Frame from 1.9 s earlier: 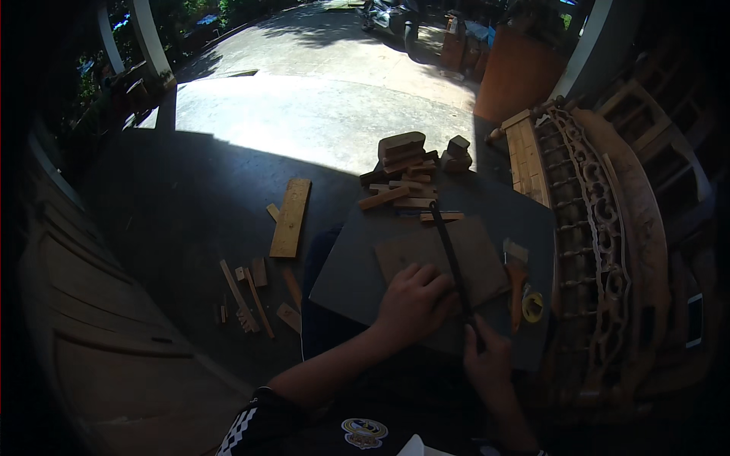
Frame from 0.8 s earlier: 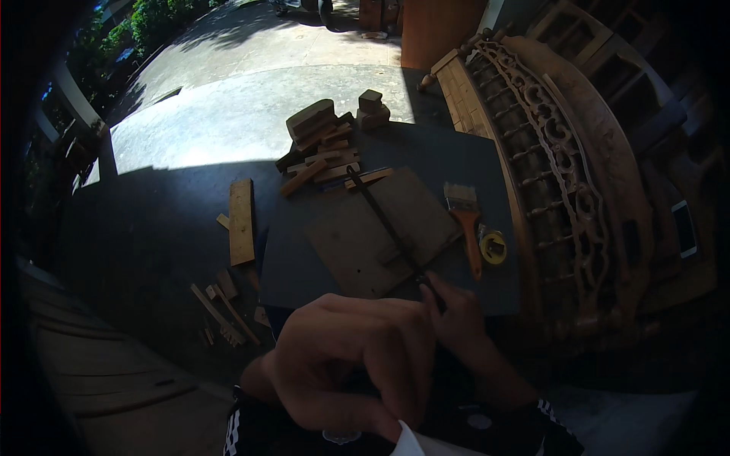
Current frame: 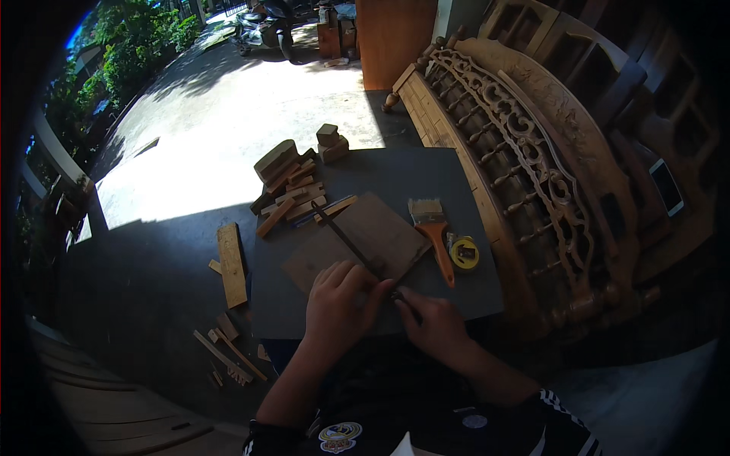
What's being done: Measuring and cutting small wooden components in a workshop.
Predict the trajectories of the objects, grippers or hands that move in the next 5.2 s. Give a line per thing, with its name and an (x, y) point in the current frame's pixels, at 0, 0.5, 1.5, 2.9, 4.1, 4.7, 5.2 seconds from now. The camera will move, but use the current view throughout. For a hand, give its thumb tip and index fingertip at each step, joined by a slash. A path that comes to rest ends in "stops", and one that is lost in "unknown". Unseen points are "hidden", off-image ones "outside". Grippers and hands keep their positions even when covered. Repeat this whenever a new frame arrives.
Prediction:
left hand: (396, 295)/(378, 297) (368, 278)/(360, 268) (371, 291)/(364, 280) (419, 437)/(427, 424) (411, 442)/(417, 420) (395, 422)/(387, 392) (368, 393)/(361, 365)
right hand: (401, 305)/(402, 291) (400, 301)/(399, 287) (399, 299)/(398, 284) (400, 296)/(398, 282) (399, 295)/(398, 283) (401, 295)/(401, 282) (404, 289)/(404, 275)

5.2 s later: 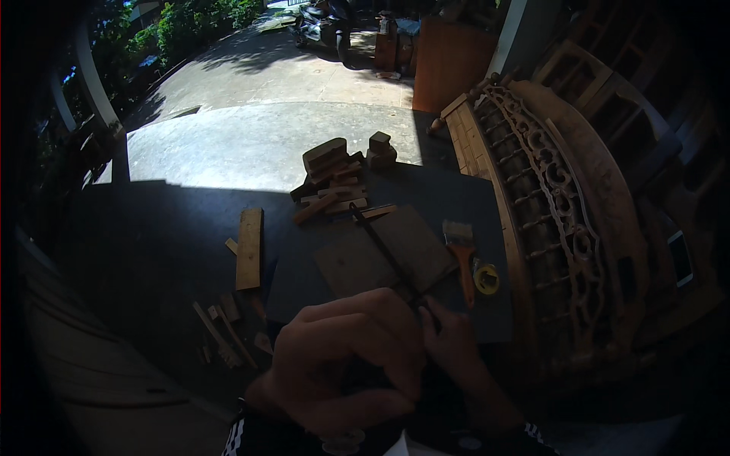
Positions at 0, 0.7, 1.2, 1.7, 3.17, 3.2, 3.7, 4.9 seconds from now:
black hacksaw: (395, 266) (393, 273) (396, 276) (385, 270) (406, 257) (407, 258) (397, 255) (383, 255)
small dark wooden block: (401, 283) (396, 284) (397, 286) (389, 275) hidden hidden hidden (388, 266)
left hand: (410, 396)/(410, 369) (387, 289)/(383, 280) (395, 293)/(389, 282) (384, 281)/(378, 249) (394, 273)/(386, 257) (397, 274)/(389, 257) (398, 274)/(389, 262) (381, 274)/(377, 265)
right hand: (421, 310)/(423, 297) (417, 316)/(418, 306) (424, 322)/(424, 311) (408, 309)/(410, 295) (413, 306)/(422, 289) (416, 305)/(424, 289) (416, 304)/(421, 295) (403, 302)/(411, 306)

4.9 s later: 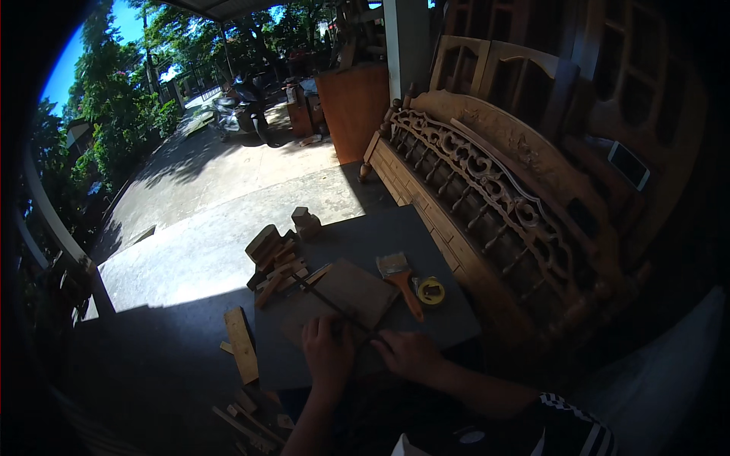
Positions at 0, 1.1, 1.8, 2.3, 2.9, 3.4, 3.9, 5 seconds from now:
black hacksaw: (340, 311) (334, 320) (364, 336) (344, 319) (340, 313) (377, 332) (370, 330) (360, 329)
small dark wooden block: (344, 319) (335, 322) (339, 323) (345, 322) (345, 318) (343, 318) (337, 314) (329, 314)
left hand: (344, 328)/(338, 322) (335, 332)/(328, 329) (337, 333)/(330, 330) (341, 332)/(335, 327) (343, 332)/(338, 325) (342, 330)/(337, 323) (337, 324)/(331, 318) (330, 321)/(324, 318)
right hand: (373, 344)/(384, 344) (377, 356)/(368, 335) (412, 366)/(399, 348) (387, 349)/(374, 329) (384, 343)/(376, 328) (420, 358)/(416, 344) (411, 356)/(407, 344) (402, 355)/(398, 345)

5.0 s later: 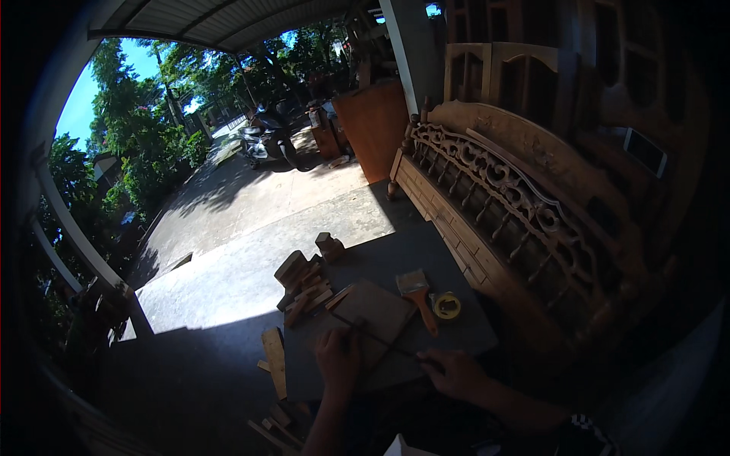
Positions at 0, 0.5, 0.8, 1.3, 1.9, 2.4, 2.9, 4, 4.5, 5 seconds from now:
black hacksaw: (383, 342) (384, 336) (386, 337) (388, 333) (393, 335) (399, 336) (387, 324) (378, 305) (374, 314) (376, 316)
small dark wooden block: (354, 328) (345, 328) (345, 328) (345, 328) (354, 327) hidden hidden hidden hidden (378, 319)
left hand: (356, 335)/(350, 332) (356, 434)/(381, 426) (341, 437)/(355, 440) (317, 434)/(325, 437) (360, 339)/(348, 329) (363, 333)/(361, 322) (369, 325)/(366, 316) (386, 325)/(378, 318) (376, 326)/(369, 322) (374, 329)/(369, 323)
right hand: (423, 366)/(420, 357) (428, 363)/(424, 351) (426, 360)/(424, 347) (430, 357)/(429, 346) (433, 357)/(431, 346) (438, 362)/(437, 353) (428, 352)/(426, 343) (416, 331)/(413, 320) (415, 343)/(412, 333) (412, 344)/(411, 332)

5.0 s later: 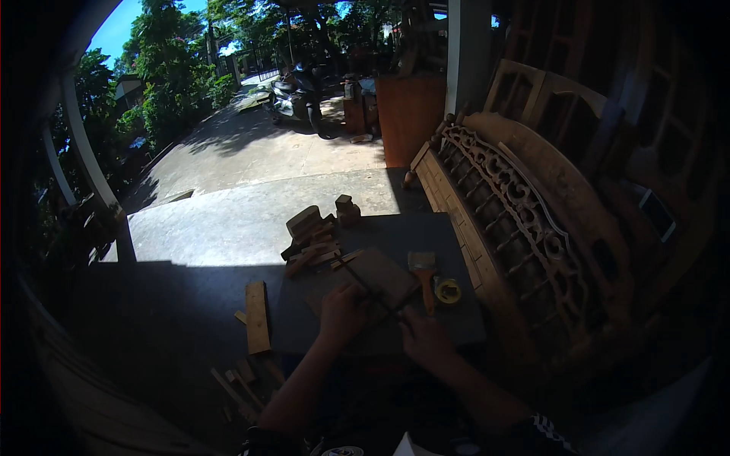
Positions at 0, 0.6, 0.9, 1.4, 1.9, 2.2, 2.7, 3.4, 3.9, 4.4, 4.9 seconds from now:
black hacksaw: (372, 292) (352, 286) (360, 295) (382, 307) (370, 296) (390, 316) (405, 313) (415, 313) (409, 308) (389, 292) (373, 282)
small dark wooden block: (372, 295) (355, 294) (358, 297) (348, 285) (348, 290) (361, 290) hidden hidden hidden hidden hidden
left hand: (365, 304)/(362, 297) (354, 300)/(349, 294) (357, 300)/(353, 294) (353, 290)/(343, 289) (348, 298)/(344, 292) (356, 298)/(352, 292) (383, 299)/(374, 288) (385, 299)/(375, 288) (384, 301)/(374, 290) (377, 297)/(371, 288) (384, 299)/(379, 290)
right hand: (401, 327)/(401, 315) (384, 322)/(385, 309) (382, 325)/(381, 310) (397, 355)/(396, 327) (387, 334)/(385, 314) (415, 350)/(417, 340) (432, 348)/(434, 337) (447, 346)/(447, 334) (437, 339)/(439, 331) (426, 324)/(425, 313) (406, 311)/(404, 295)

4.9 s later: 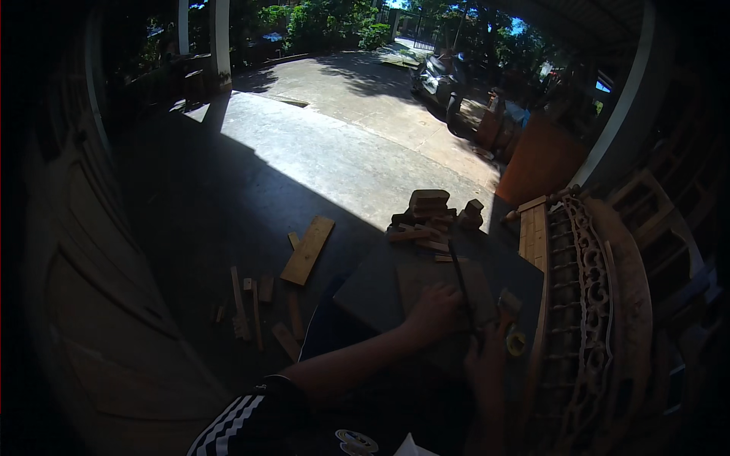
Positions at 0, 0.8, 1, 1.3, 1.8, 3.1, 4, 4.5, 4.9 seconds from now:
black hacksaw: (465, 296) (453, 294) (452, 294) (455, 286) (454, 289) (453, 298) (450, 291) (453, 326) (453, 324)
left hand: (462, 317)/(462, 306) (448, 317)/(444, 308) (449, 316)/(444, 308) (452, 311)/(447, 302) (452, 311)/(445, 301) (434, 417)/(436, 417) (446, 312)/(445, 303) (442, 311)/(442, 304) (438, 305)/(440, 298)
right hand: (474, 340)/(482, 326) (455, 343)/(463, 334) (455, 343)/(462, 335) (459, 340)/(466, 333) (459, 339)/(467, 332) (455, 345)/(463, 335) (451, 343)/(458, 332) (458, 375)/(466, 364) (458, 373)/(465, 364)

